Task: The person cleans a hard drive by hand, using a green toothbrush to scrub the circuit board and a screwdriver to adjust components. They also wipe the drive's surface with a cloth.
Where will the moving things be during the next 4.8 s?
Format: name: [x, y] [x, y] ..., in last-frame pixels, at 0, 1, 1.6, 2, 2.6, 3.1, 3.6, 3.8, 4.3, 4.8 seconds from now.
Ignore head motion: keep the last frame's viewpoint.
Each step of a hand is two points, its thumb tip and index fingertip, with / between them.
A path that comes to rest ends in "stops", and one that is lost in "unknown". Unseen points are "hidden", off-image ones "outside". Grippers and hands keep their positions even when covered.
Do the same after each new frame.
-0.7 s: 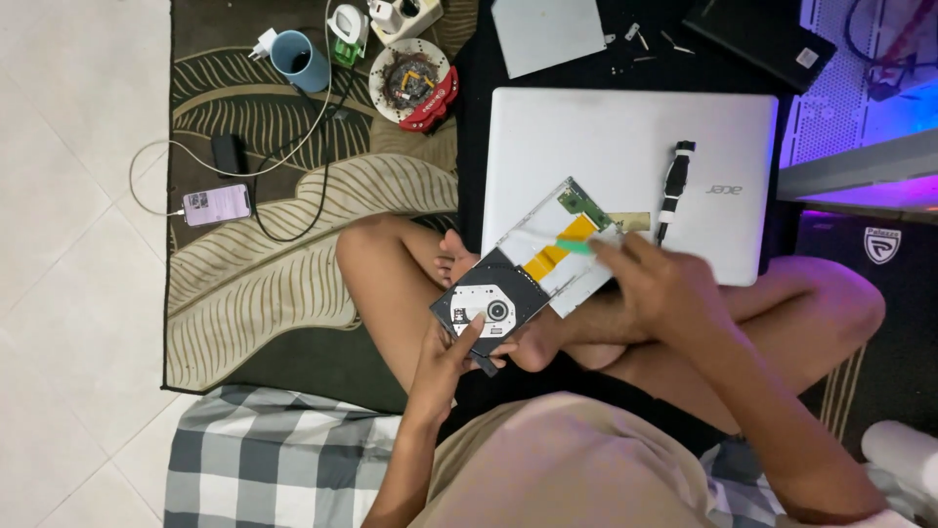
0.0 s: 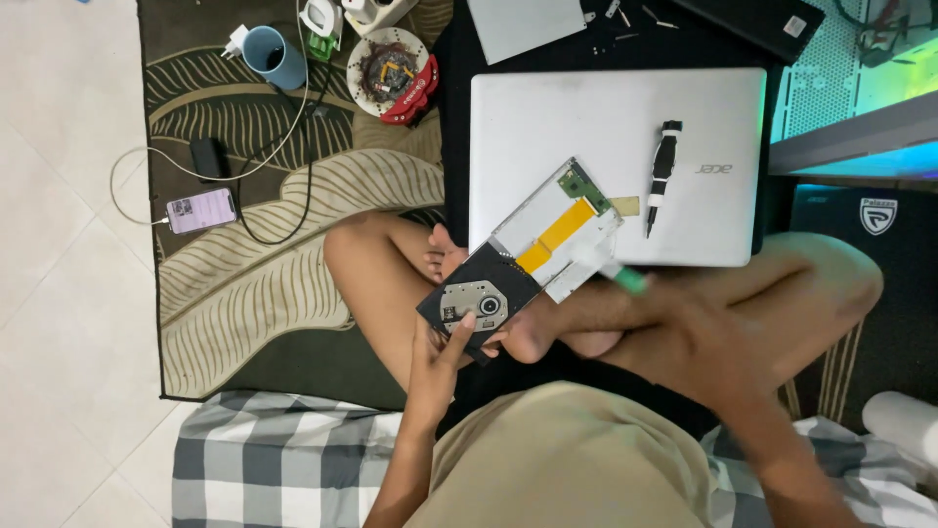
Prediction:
green and white toothbrush: [627, 279] [641, 270] [639, 226] [602, 206] [584, 215] [553, 251] [571, 218] [588, 200] [612, 213] [645, 283]
right hand: [682, 324]/[658, 282] [678, 305]/[661, 278] [674, 252]/[657, 237] [651, 238]/[624, 213] [633, 244]/[601, 222] [606, 280]/[577, 244] [625, 251]/[588, 223] [621, 247]/[600, 211] [653, 245]/[634, 222] [669, 333]/[657, 308]

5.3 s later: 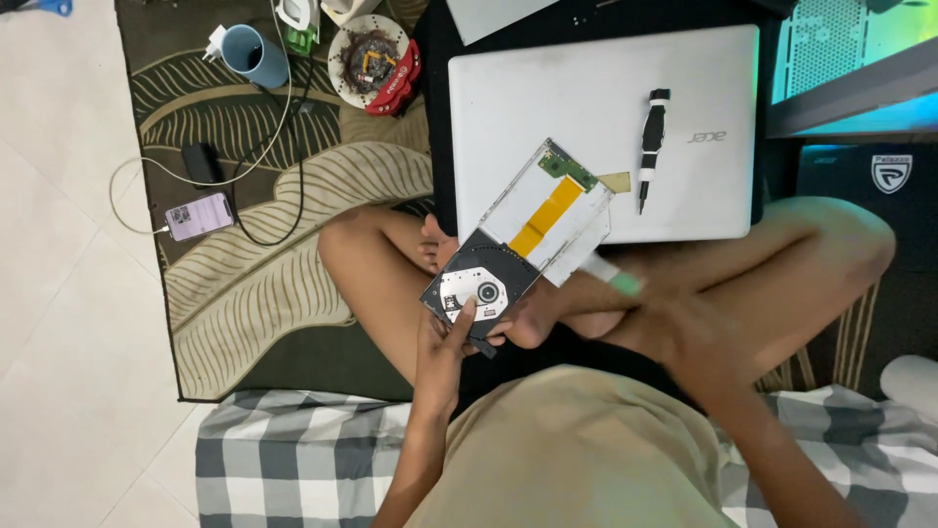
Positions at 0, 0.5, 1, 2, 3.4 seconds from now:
green and white toothbrush: [624, 283] [597, 300] [617, 256] [568, 225] [620, 209]
right hand: [657, 313]/[642, 305] [664, 300]/[641, 301] [687, 295]/[647, 249] [628, 233]/[594, 228] [648, 258]/[630, 223]

